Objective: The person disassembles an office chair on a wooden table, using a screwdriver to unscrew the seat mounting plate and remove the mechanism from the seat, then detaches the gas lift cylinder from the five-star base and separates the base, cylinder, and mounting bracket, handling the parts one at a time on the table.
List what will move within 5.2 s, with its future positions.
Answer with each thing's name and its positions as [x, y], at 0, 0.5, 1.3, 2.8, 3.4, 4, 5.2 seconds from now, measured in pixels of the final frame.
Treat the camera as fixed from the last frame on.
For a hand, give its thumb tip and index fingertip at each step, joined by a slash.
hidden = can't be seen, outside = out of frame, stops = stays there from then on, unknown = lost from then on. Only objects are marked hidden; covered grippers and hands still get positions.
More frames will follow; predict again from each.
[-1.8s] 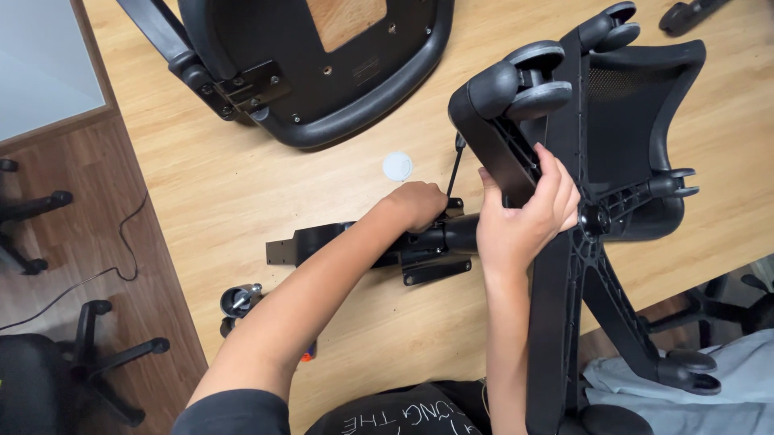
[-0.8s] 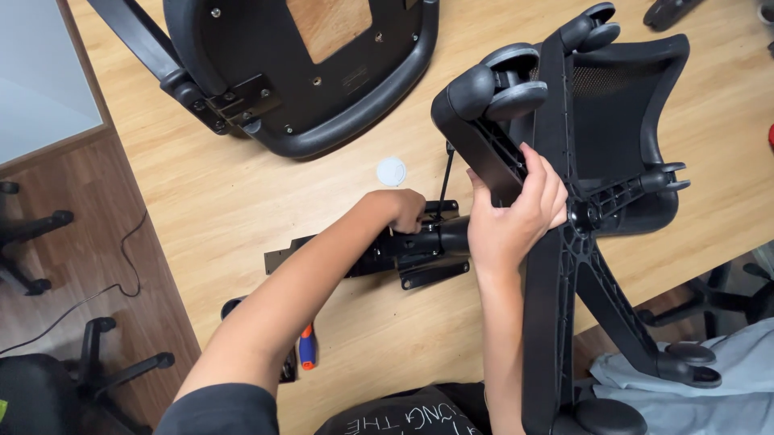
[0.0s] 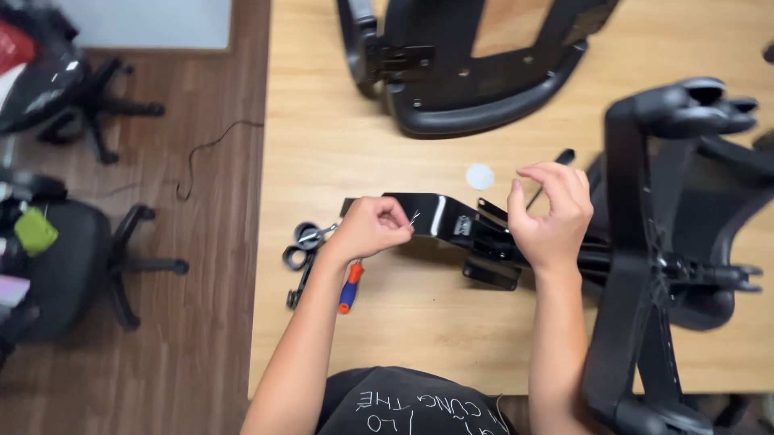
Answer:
small thin metal retaining clip: [412, 220] [311, 283] hidden hidden hidden hidden hidden
left hand: [407, 233]/[404, 230] [309, 286]/[308, 280] [359, 240]/[352, 241] [488, 255]/[510, 233] [507, 278]/[494, 274] [488, 258]/[494, 260] [489, 272]/[492, 274]
right hand: [519, 182]/[524, 173] [412, 219]/[409, 210] [534, 203]/[536, 199] [521, 260]/[516, 212] [519, 244]/[506, 223] [467, 199]/[450, 196] [445, 203]/[439, 208]

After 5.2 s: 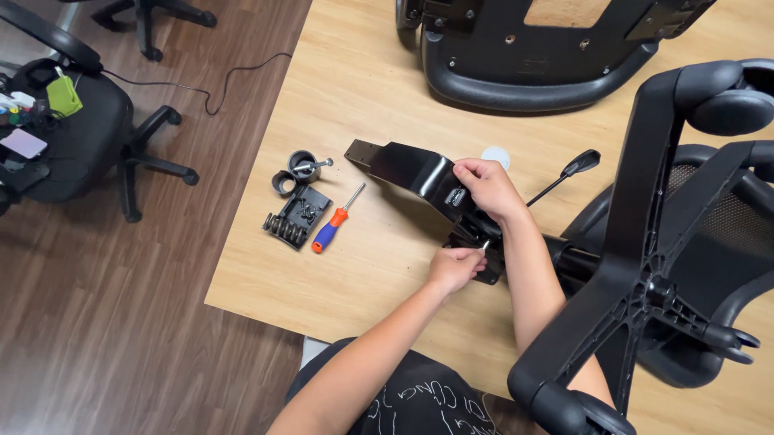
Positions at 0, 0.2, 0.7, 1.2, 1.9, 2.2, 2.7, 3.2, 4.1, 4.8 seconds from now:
bent black metal backrest bracket: [421, 172] [423, 171] [426, 174] [433, 172] [434, 175] [437, 176] [434, 177] [429, 174] [427, 171] [439, 139]
five-star chair base with gas lift and mounting plate: [643, 290] [643, 290] [643, 290] [643, 290] [643, 290] [643, 290] [643, 290] [643, 290] [651, 304] [671, 309]
silver metal pivot pin: [485, 247] [484, 249] [486, 251] [456, 245] [304, 217] [301, 214] hidden hidden hidden hidden
left hand: [482, 251]/[485, 255] [481, 256]/[481, 261] [479, 265]/[480, 267] [441, 259]/[443, 264] [296, 224]/[294, 223] [296, 220]/[295, 220] [307, 217]/[299, 223] [464, 189]/[470, 188] [463, 186]/[459, 166] [450, 145]/[450, 136]
right hand: [454, 168]/[447, 172] [456, 169]/[449, 173] [459, 170]/[452, 173] [466, 162]/[455, 167] [469, 164]/[459, 169] [473, 168]/[461, 172] [471, 169]/[460, 173] [468, 167]/[459, 172] [487, 223]/[499, 182] [479, 244]/[505, 189]

